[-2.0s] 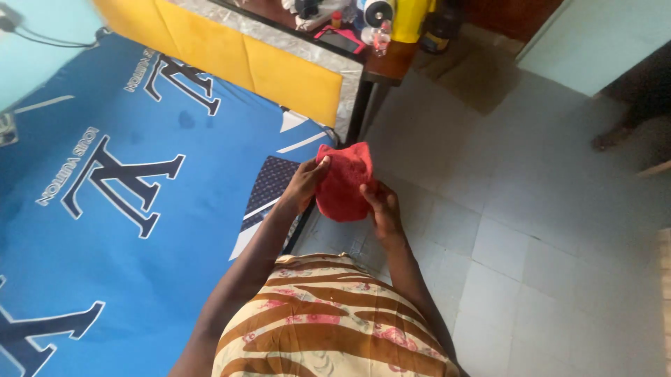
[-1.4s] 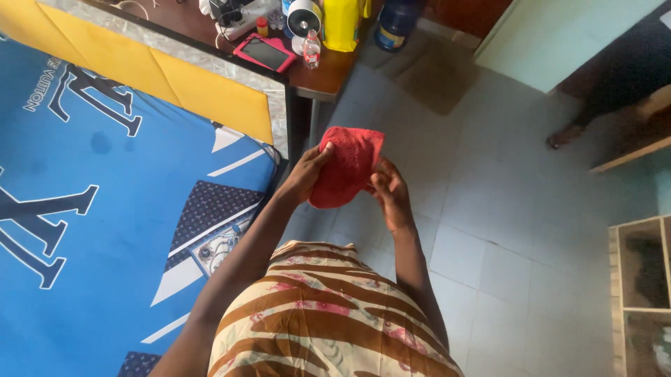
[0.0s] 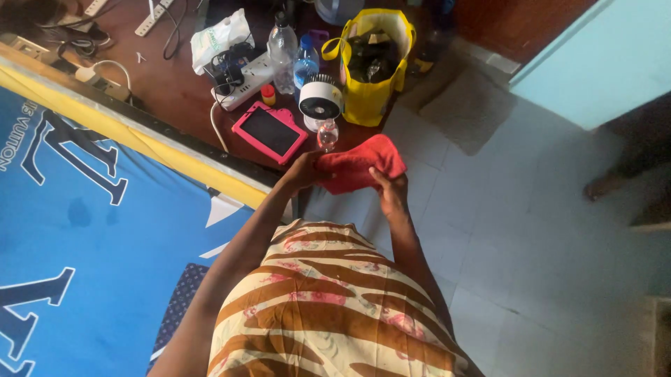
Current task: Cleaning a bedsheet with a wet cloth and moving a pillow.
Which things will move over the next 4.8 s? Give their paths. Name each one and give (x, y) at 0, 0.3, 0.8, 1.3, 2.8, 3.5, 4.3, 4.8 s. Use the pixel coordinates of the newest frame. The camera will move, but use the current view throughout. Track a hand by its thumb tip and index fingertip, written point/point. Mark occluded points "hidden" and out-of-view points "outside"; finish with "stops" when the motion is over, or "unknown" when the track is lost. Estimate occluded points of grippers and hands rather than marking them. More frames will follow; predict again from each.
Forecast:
red cloth: (361, 165) (349, 156) (333, 153) (335, 122) (317, 147) stops
left hand: (332, 176)/(335, 153) (332, 163)/(327, 145) (315, 161)/(299, 157) (326, 152)/(326, 130) (184, 285)/(180, 279) (172, 250)/(156, 238) (187, 198)/(173, 178) (186, 214)/(189, 189)
right hand: (373, 169)/(383, 152) (367, 151)/(371, 136) (349, 139)/(354, 131) (339, 146)/(336, 118) (274, 213)/(274, 214) (238, 232)/(241, 227) (246, 211)/(248, 215) (250, 226)/(254, 229)

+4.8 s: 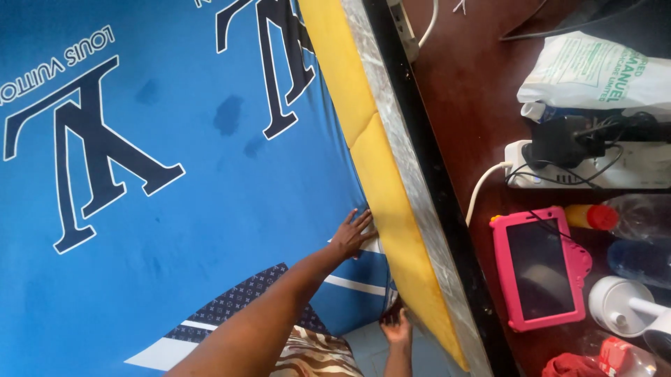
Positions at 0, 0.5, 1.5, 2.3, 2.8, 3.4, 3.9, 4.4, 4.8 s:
left hand: (357, 261)/(378, 231) (355, 270)/(375, 238) (314, 345)/(337, 312) outside/(338, 371) unknown
right hand: (399, 293)/(397, 293) (397, 299)/(395, 299) (325, 199)/(360, 198) (362, 255)/(360, 258) (302, 330)/(300, 319) (303, 321)/(310, 313) (227, 355)/(216, 328) (223, 343)/(211, 326) (376, 239)/(377, 241)

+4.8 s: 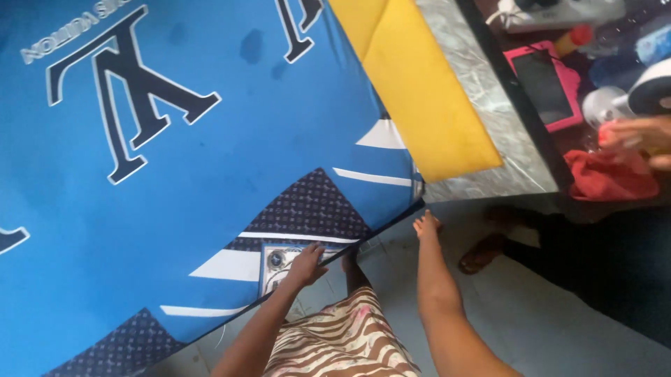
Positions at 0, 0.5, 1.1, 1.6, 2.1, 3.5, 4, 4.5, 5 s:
left hand: (326, 269)/(323, 248) (379, 215)/(382, 182) (284, 173)/(261, 139) (190, 318)/(146, 319) outside outside outside outside outside
right hand: (426, 206)/(425, 209) (408, 178)/(406, 189) (321, 148)/(337, 120) (368, 202)/(386, 182) (303, 216)/(313, 189) (158, 216)/(144, 182) outside outside outside

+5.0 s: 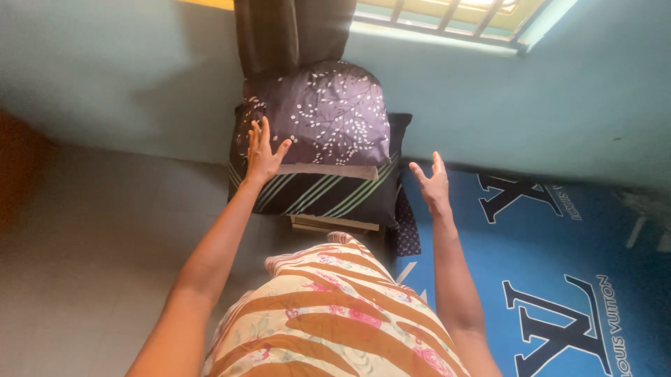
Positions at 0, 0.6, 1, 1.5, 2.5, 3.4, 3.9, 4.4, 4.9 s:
purple pillow with white leaf pattern: (317, 117) (317, 117) (324, 174) (334, 191) (408, 217) (399, 233) (450, 243) outside outside
left hand: (291, 142)/(262, 116) (270, 148)/(230, 131) (262, 170)/(218, 171) (279, 188)/(272, 171) (343, 239)/(318, 204) (336, 254)/(320, 230) (389, 224)/(385, 200) (539, 293)/(562, 278) outside
right hand: (411, 164)/(437, 151) (379, 152)/(409, 138) (370, 157)/(399, 153) (383, 173)/(386, 178) (455, 244)/(457, 221) (484, 255)/(476, 229) (525, 301)/(537, 279) outside outside

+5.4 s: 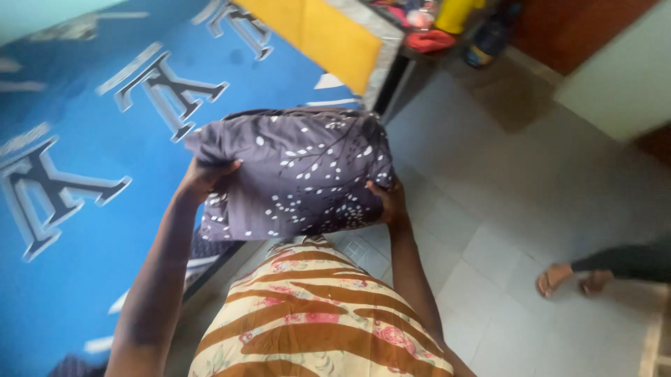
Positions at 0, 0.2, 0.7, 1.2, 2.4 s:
purple pillow with white leaf pattern: (290, 174) (300, 159) (325, 109) (344, 88) (291, 55)
left hand: (238, 163)/(235, 147) (249, 146)/(247, 126) (279, 85)/(283, 69) (302, 57)/(303, 44) (259, 31)/(253, 26)
right hand: (367, 183)/(372, 165) (371, 175)/(382, 156) (386, 143)/(405, 125) (402, 118)/(415, 107) (331, 65)/(334, 61)

